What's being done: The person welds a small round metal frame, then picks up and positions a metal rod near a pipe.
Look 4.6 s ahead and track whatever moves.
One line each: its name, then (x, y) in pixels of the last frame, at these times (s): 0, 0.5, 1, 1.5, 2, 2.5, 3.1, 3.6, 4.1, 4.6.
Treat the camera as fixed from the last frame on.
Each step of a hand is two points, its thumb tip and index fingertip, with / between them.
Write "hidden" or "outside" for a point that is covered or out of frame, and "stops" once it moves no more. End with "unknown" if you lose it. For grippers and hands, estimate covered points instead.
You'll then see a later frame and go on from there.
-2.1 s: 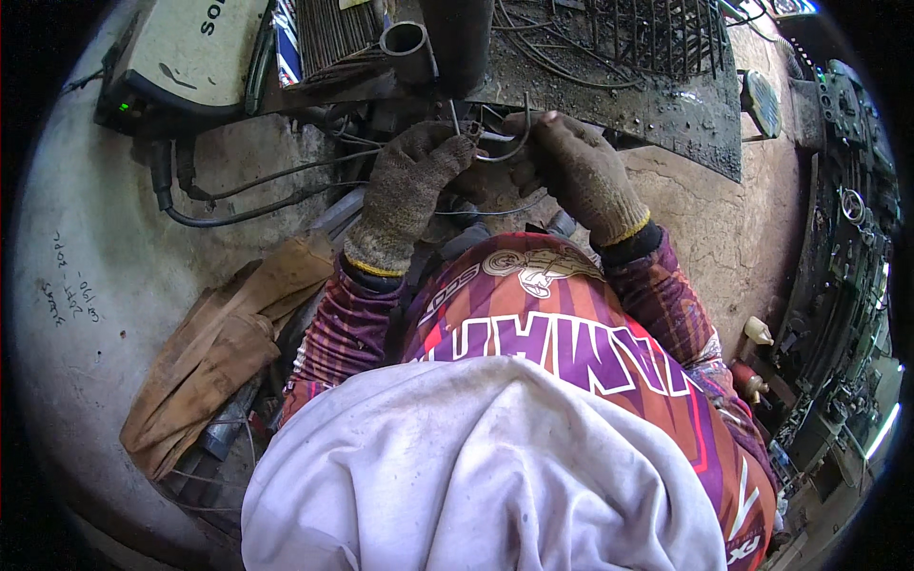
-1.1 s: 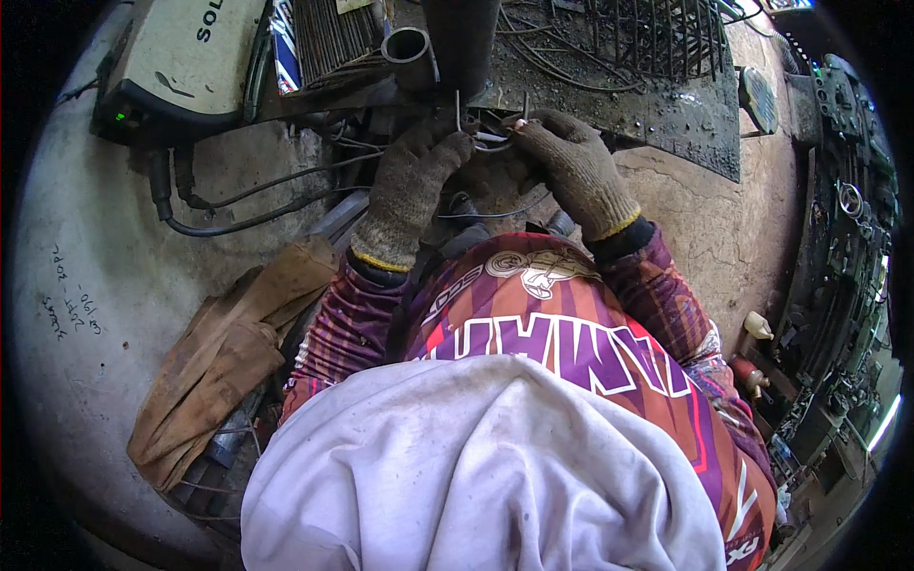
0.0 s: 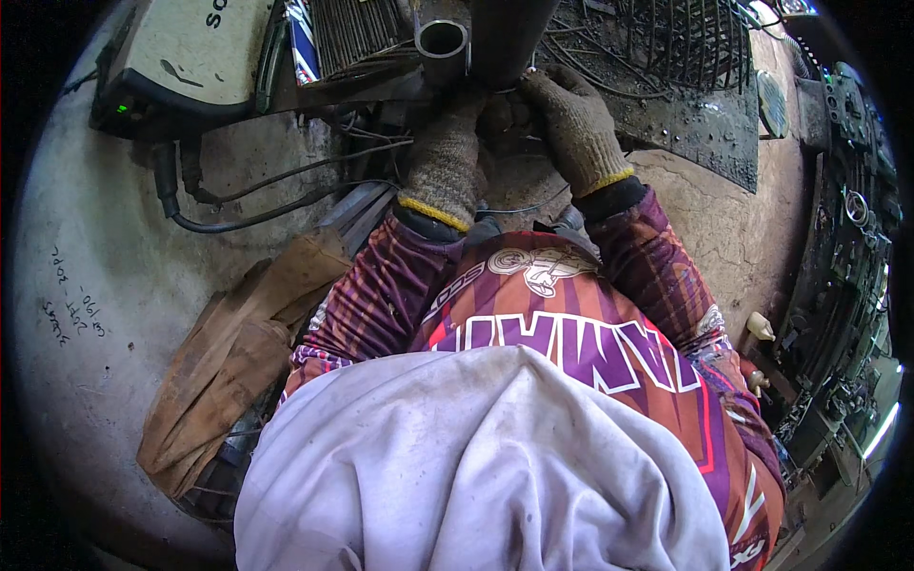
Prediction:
U-shaped bent metal rod: (503, 91) (498, 93) (505, 93) (508, 92) (507, 91) (506, 101) (474, 144) (496, 120) (506, 96) (510, 95)
left hand: (480, 107)/(479, 94) (497, 100)/(430, 50) (516, 101)/(457, 49) (514, 97)/(451, 47) (514, 102)/(450, 50) (501, 112)/(430, 57) (480, 143)/(484, 122) (481, 116)/(500, 108) (492, 101)/(495, 92) (493, 103)/(497, 91)
right hand: (527, 75)/(518, 77) (530, 76)/(521, 78) (533, 89)/(519, 83) (559, 76)/(535, 80) (536, 73)/(528, 76) (532, 75)/(527, 82) (550, 114)/(550, 111) (528, 97)/(523, 104) (534, 74)/(528, 84) (536, 68)/(528, 79)

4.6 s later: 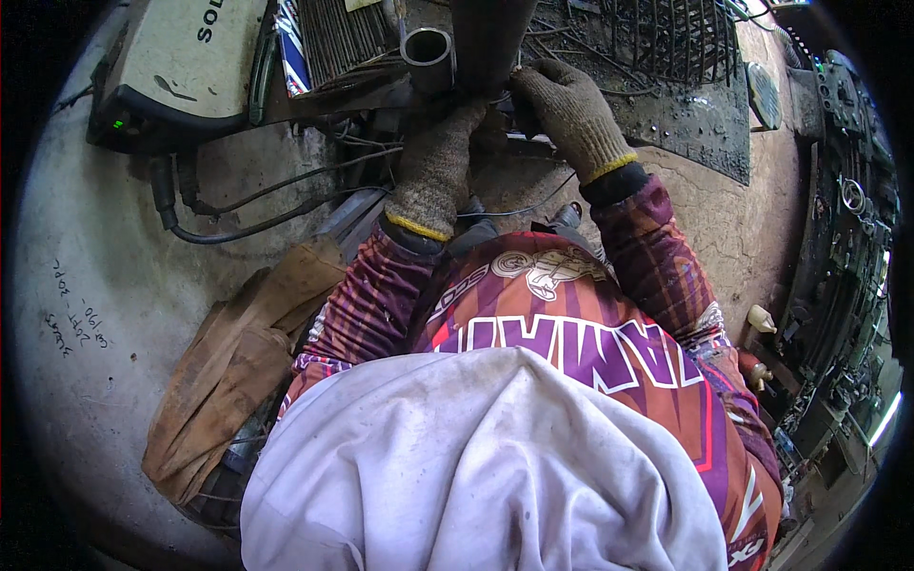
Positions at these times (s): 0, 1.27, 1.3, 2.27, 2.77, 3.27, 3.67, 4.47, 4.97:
U-shaped bent metal rod: (494, 100) (484, 102) (484, 103) (496, 103) (506, 103) (514, 102) (502, 103) (481, 104) (474, 115)
left hand: (478, 109)/(482, 96) (487, 113)/(408, 47) (488, 114)/(408, 47) (491, 111)/(417, 37) (489, 137)/(462, 83) (503, 125)/(467, 51) (488, 128)/(473, 77) (491, 111)/(423, 50) (453, 100)/(458, 92)
right hand: (518, 72)/(513, 83) (508, 70)/(507, 71) (508, 70)/(507, 71) (574, 58)/(533, 17) (580, 35)/(484, 9) (583, 57)/(532, 20) (566, 35)/(503, 12) (514, 58)/(512, 53) (510, 74)/(502, 67)

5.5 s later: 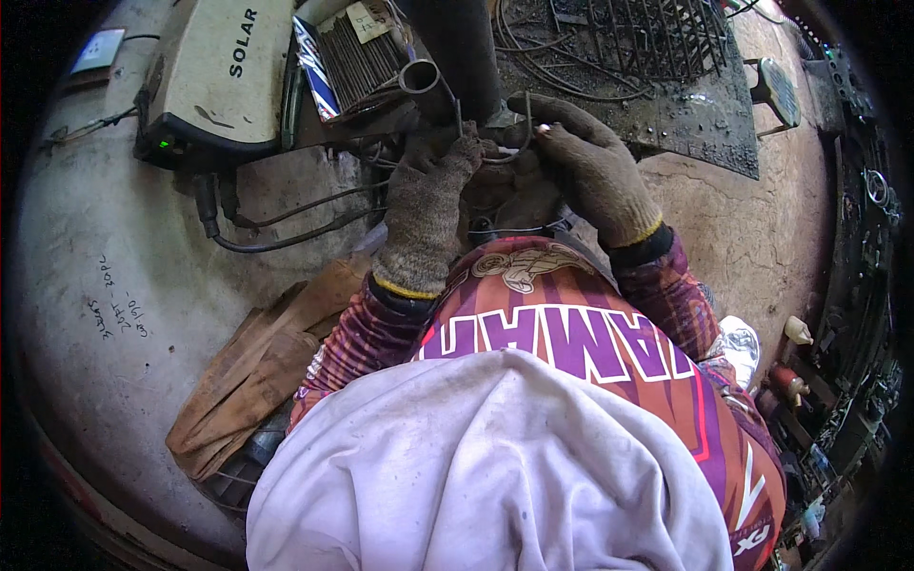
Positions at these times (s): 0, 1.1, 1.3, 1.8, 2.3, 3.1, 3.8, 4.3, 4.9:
U-shaped bent metal rod: (496, 161) (590, 148) (605, 135) (639, 59) (644, 49) (603, 134) (439, 161) (437, 148) (434, 140)
left hand: (470, 146)/(474, 125) (550, 123)/(555, 52) (562, 128)/(571, 64) (579, 75)/(595, 81) (572, 112)/(593, 79) (482, 110)/(497, 79) (412, 120)/(410, 115) (416, 107)/(418, 97) (403, 106)/(415, 101)
right hand: (544, 130)/(520, 107) (674, 129)/(641, 50) (671, 131)/(637, 70) (669, 129)/(635, 122) (684, 110)/(644, 102) (600, 144)/(579, 135) (457, 141)/(444, 152) (452, 131)/(434, 135) (444, 124)/(427, 126)

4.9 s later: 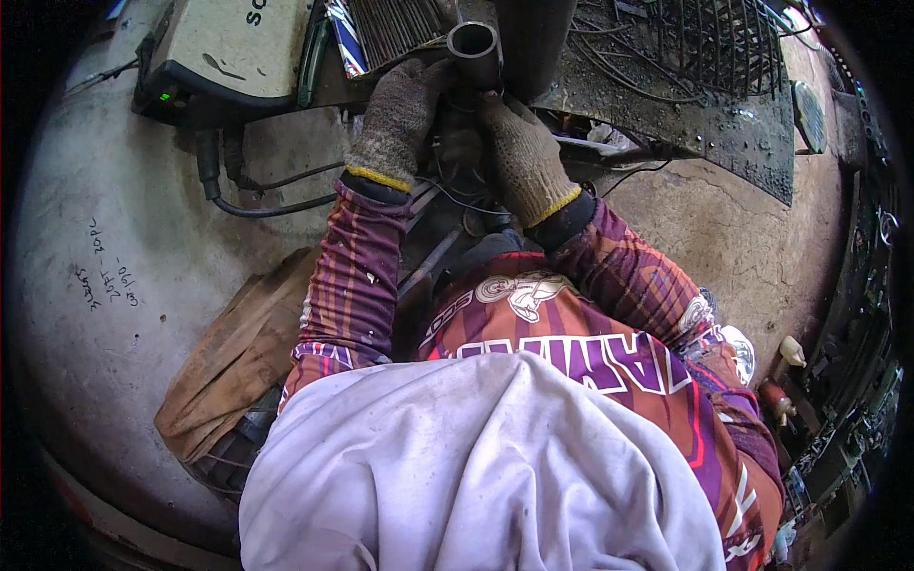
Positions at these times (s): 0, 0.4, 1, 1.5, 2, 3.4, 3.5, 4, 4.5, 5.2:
U-shaped bent metal rod: (471, 111) (471, 113) (471, 120) (465, 108) (457, 145) (767, 77) (765, 74) (784, 75) hidden (713, 163)
left hand: (440, 71)/(453, 68) (445, 72)/(455, 80) (454, 85)/(452, 92) (444, 71)/(452, 66) (428, 102)/(447, 90) (711, 119)/(712, 103) (703, 113)/(705, 95) (727, 110)/(723, 90) (818, 118)/(818, 110) (675, 119)/(676, 102)
right hand: (488, 96)/(466, 96) (487, 100)/(469, 100) (493, 101)/(474, 115) (483, 97)/(473, 110) (495, 160)/(513, 107) (774, 173)/(745, 132) (770, 171)/(743, 131) (789, 162)/(764, 129) (858, 191)/(835, 150) (728, 169)/(699, 145)

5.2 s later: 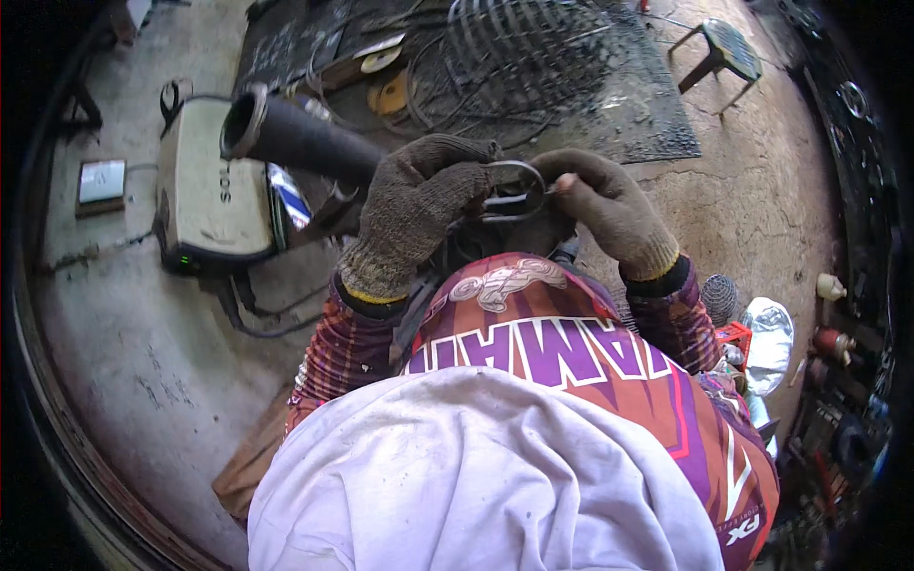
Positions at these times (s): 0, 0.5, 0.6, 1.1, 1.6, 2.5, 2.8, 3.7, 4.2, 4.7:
U-shaped bent metal rod: (541, 183) (410, 248) (408, 244) (391, 218) (393, 219) (408, 255) (440, 160) (513, 83) (578, 85) (647, 139)
left hand: (480, 174)/(486, 155) (379, 245)/(381, 234) (377, 230)/(382, 218) (365, 194)/(369, 198) (365, 196)/(373, 190) (357, 232)/(381, 222) (392, 211)/(421, 199) (458, 186)/(470, 138) (535, 164)/(538, 136) (617, 180)/(625, 176)
right hand: (553, 179)/(529, 174) (419, 225)/(416, 232) (415, 224)/(411, 230) (393, 209)/(392, 212) (395, 203)/(403, 213) (424, 252)/(409, 204) (473, 199)/(467, 183) (575, 164)/(552, 118) (626, 146)/(598, 128) (670, 185)/(649, 176)

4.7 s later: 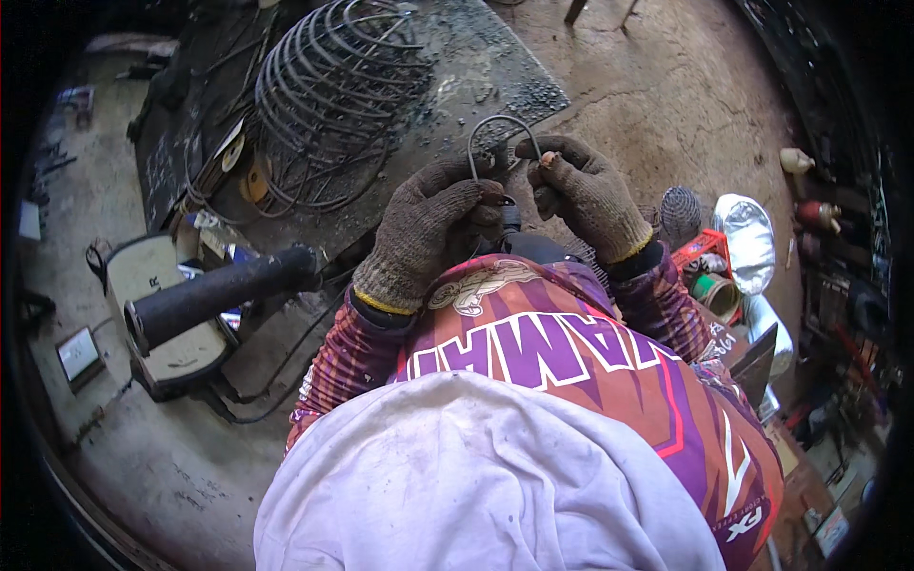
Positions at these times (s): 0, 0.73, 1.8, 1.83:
U-shaped bent metal rod: (501, 117) (608, 14) outside outside
left hand: (475, 184)/(490, 168) (593, 52)/(591, 49) outside outside
right hand: (546, 156)/(523, 152) (663, 43)/(628, 41) outside outside

